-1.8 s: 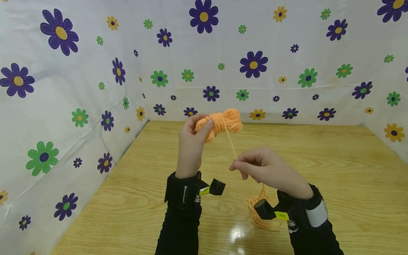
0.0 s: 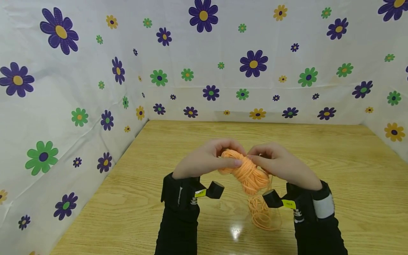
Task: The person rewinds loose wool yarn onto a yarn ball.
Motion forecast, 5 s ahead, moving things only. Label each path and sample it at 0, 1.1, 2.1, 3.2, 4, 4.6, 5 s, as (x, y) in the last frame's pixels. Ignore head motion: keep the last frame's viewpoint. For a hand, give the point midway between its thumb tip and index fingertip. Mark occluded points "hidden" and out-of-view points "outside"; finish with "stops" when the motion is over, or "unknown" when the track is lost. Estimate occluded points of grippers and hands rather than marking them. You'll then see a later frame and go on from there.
orange yarn ball: (244, 169) (238, 157) (226, 136) (217, 120) (237, 156) (241, 166) (240, 165)
left hand: (235, 157) (230, 148) (215, 129) (200, 117) (225, 142) (232, 154) (232, 153)
right hand: (238, 158) (247, 146) (242, 158) (228, 176) (238, 155) (246, 143) (247, 143)

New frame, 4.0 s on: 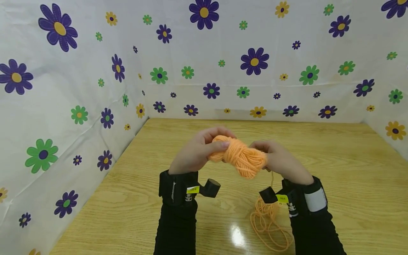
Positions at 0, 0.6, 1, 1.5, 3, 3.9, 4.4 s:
orange yarn ball: (238, 154) (242, 165) (241, 163) (238, 156) (218, 127) (206, 117) (208, 115)
left hand: (225, 141) (232, 152) (233, 152) (231, 145) (204, 121) (190, 114) (191, 113)
right hand: (239, 154) (247, 142) (248, 142) (249, 142) (241, 160) (232, 175) (231, 173)

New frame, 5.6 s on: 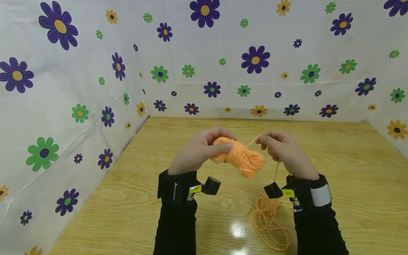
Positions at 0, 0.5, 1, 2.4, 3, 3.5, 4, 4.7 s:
orange yarn ball: (238, 155) (240, 160) (238, 156) (232, 135) (235, 133) (239, 140) (243, 149) (245, 161)
left hand: (226, 143) (231, 148) (229, 145) (220, 128) (220, 124) (223, 129) (228, 137) (234, 148)
right hand: (248, 140) (253, 136) (245, 142) (221, 158) (220, 161) (223, 154) (240, 153) (244, 148)

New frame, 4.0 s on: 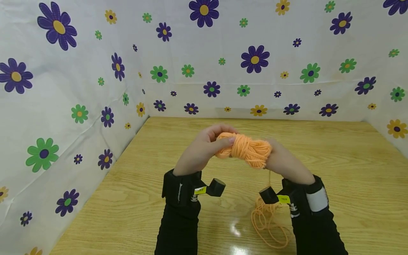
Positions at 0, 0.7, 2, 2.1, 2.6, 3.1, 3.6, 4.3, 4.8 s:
orange yarn ball: (243, 149) (245, 161) (238, 154) (237, 153) (231, 144) (225, 134) (223, 127) (230, 127) (240, 147)
left hand: (228, 137) (234, 148) (229, 144) (228, 143) (221, 135) (213, 126) (209, 120) (213, 121) (224, 134)
right hand: (240, 153) (244, 148) (254, 138) (254, 138) (252, 144) (241, 158) (229, 170) (224, 169) unknown

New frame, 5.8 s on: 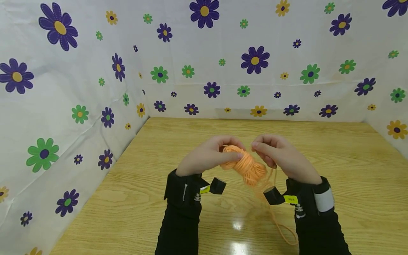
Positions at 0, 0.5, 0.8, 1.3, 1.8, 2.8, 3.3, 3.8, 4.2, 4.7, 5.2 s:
orange yarn ball: (244, 164) (239, 159) (234, 154) (231, 150) (226, 144) (215, 123) (212, 118) (219, 120) (227, 135) (240, 162) (239, 162)
left hand: (235, 151) (231, 148) (227, 144) (222, 141) (218, 136) (200, 118) (196, 114) (202, 116) (213, 125) (231, 149) (231, 151)
right hand: (245, 147) (247, 144) (249, 143) (252, 144) (254, 149) (246, 175) (241, 174) (239, 171) (240, 158) (248, 141) (251, 139)

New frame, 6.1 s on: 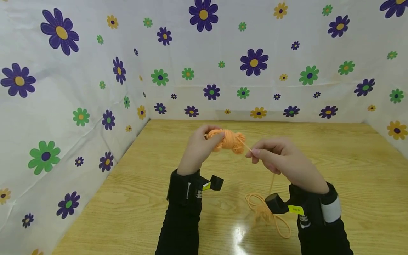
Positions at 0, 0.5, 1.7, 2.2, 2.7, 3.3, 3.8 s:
orange yarn ball: (227, 140) (218, 127) (230, 138) (239, 160) (242, 166) (238, 153) (231, 142)
left hand: (215, 131) (204, 122) (215, 127) (228, 146) (233, 152) (228, 142) (220, 132)
right hand: (242, 151) (231, 169) (231, 165) (238, 156) (249, 145) (249, 144) (246, 148)

